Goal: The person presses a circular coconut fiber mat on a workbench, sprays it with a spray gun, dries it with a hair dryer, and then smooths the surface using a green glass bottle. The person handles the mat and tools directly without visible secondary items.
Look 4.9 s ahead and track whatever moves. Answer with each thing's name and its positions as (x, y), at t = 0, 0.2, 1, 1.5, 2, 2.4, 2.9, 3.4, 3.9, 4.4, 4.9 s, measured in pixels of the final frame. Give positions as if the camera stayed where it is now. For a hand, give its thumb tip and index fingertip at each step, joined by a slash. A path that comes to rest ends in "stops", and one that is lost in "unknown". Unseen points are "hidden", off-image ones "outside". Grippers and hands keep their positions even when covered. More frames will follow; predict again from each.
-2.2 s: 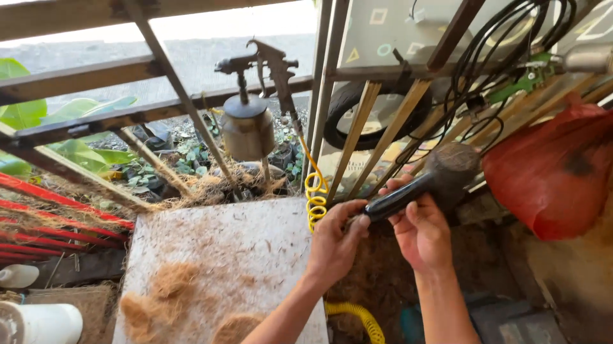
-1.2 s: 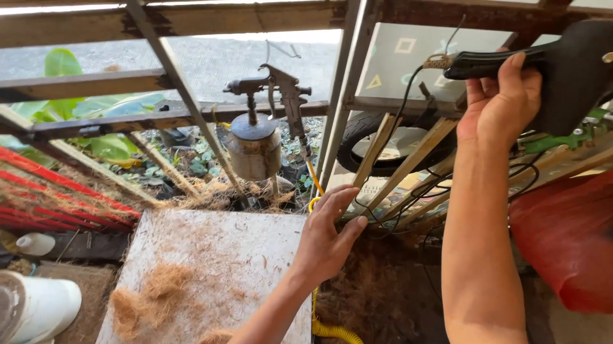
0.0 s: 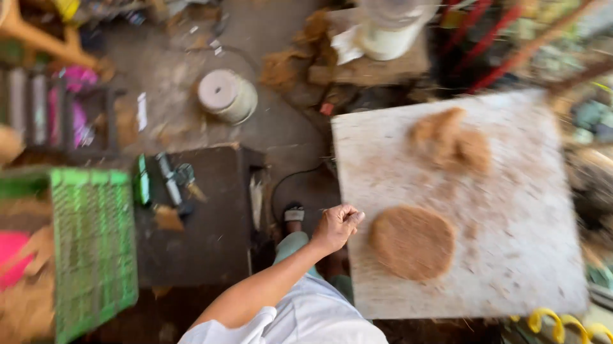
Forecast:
round coconut fiber mat: (412, 242) (412, 242) (412, 242) (412, 242) (414, 239) (389, 203) (222, 101) (133, 108) (153, 158) (188, 180) (209, 181)
left hand: (360, 213)/(359, 220) (298, 206)/(298, 209) (164, 198)/(163, 200) (338, 183)/(353, 189) (395, 202)/(397, 205) (343, 174)/(361, 178) (151, 107)/(186, 104) (106, 144)/(124, 141) (172, 180)/(182, 178) (214, 168)/(219, 171) (231, 160)/(233, 168)

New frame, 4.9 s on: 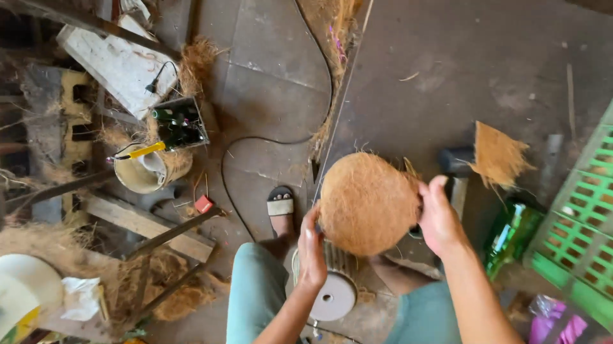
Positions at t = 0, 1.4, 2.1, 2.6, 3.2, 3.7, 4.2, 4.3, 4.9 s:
round coconut fiber mat: (369, 204) (363, 251) stops
green glass bottle: (510, 235) (510, 235) (415, 245) (377, 257) (379, 257) (406, 222) (432, 183) (429, 183) (369, 231)
left hand: (305, 227)/(320, 204) (294, 240)/(307, 198) outside/(336, 324) (365, 302)/(368, 283) (371, 300)/(369, 262) (410, 249)/(411, 201) (448, 205)/(426, 163) (443, 204)/(424, 162) (348, 278)/(354, 244)
right hand: (438, 174)/(401, 169) (484, 258)/(521, 250) (431, 287)/(443, 258) (403, 274)/(390, 241) (388, 269)/(400, 247) (425, 248)/(433, 223) (441, 224)/(455, 198) (435, 224)/(453, 200) (386, 259)/(390, 260)

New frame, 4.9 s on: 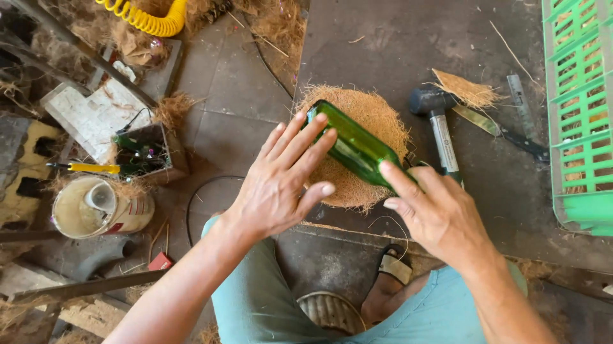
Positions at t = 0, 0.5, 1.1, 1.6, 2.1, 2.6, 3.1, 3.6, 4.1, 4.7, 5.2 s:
green glass bottle: (356, 148) (385, 74) (353, 69) (372, 109) (377, 163) (317, 185) (371, 163) (358, 176) (395, 127) (436, 107) (437, 171)
left hand: (336, 189)/(336, 132) outside (323, 27)/(320, 37) (339, 142)/(342, 101) (367, 239)/(366, 194) (284, 189)/(285, 138) (398, 126)/(394, 88) (384, 161)/(383, 105) (400, 64)/(405, 31) (381, 179)/(357, 126) (373, 173)/(353, 125)
right hand: (390, 203)/(391, 168) (431, 109)/(432, 71) (410, 64)/(390, 46) (413, 124)/(394, 89) (425, 185)/(429, 150) (339, 225)/(355, 201) (390, 186)/(399, 175) (363, 214)/(384, 187) (439, 148)/(427, 171) (460, 149)/(456, 168) (440, 224)/(412, 218)

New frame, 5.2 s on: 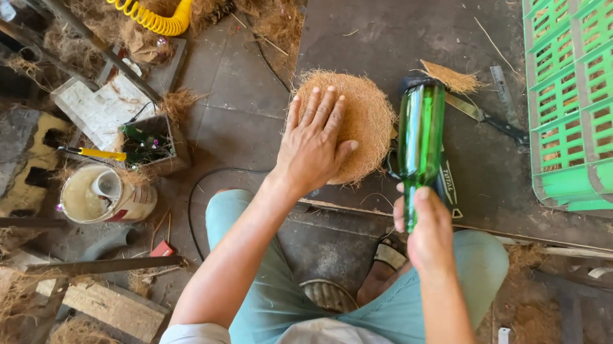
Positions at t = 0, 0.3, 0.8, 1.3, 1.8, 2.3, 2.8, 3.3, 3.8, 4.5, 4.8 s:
round coconut fiber mat: (340, 127) (339, 125) (346, 118) (346, 118) (346, 116) (346, 116) (338, 114) (337, 111) (339, 114) (338, 116) (338, 120)
green glass bottle: (420, 141) (405, 155) (383, 164) (422, 127) (409, 128) (404, 83) (412, 77) (400, 98) (395, 96) (413, 102) (402, 124)
left hand: (361, 143)/(343, 101) (371, 149)/(358, 110) (361, 156)/(358, 116) (424, 81)/(424, 44) (386, 132)/(372, 93) (389, 134)/(373, 97) (372, 144)/(374, 102) (375, 141)/(373, 99) (368, 128)/(354, 95) (360, 131)/(355, 98) (363, 130)/(356, 98)
right hand: (423, 189)/(398, 187) (406, 198)/(387, 194) (408, 206)/(416, 187) (439, 158)/(434, 146) (435, 142)/(394, 161) (439, 92)/(426, 119) (441, 99)/(428, 120) (431, 114)/(407, 138) (426, 93)/(412, 127) (446, 116)/(423, 139) (426, 137)/(401, 159)

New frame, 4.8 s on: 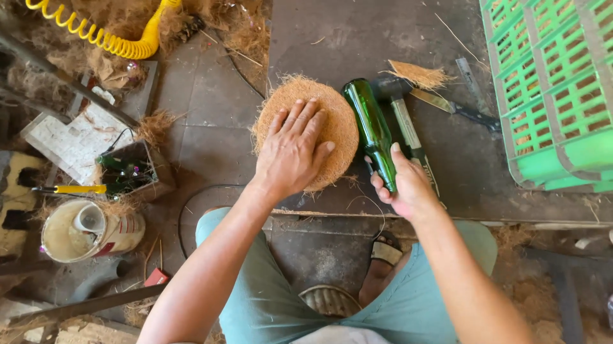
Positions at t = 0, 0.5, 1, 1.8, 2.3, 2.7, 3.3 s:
round coconut fiber mat: (306, 134) (304, 133) (304, 137) (304, 147) stops
green glass bottle: (372, 128) (371, 144) (378, 165) (380, 135) (385, 139) (375, 157) (373, 182)
left hand: (333, 141)/(323, 109) (330, 143)/(319, 112) (314, 105)/(305, 69) (273, 129)/(243, 100) (277, 126)/(244, 99) (265, 122)/(239, 103) (261, 134)/(242, 116)
right hand: (397, 139)/(376, 162) (396, 167)/(356, 182) (354, 201)/(346, 206) (385, 183)/(387, 172) (401, 175)/(383, 188) (393, 188)/(363, 196) (376, 220)/(354, 219)

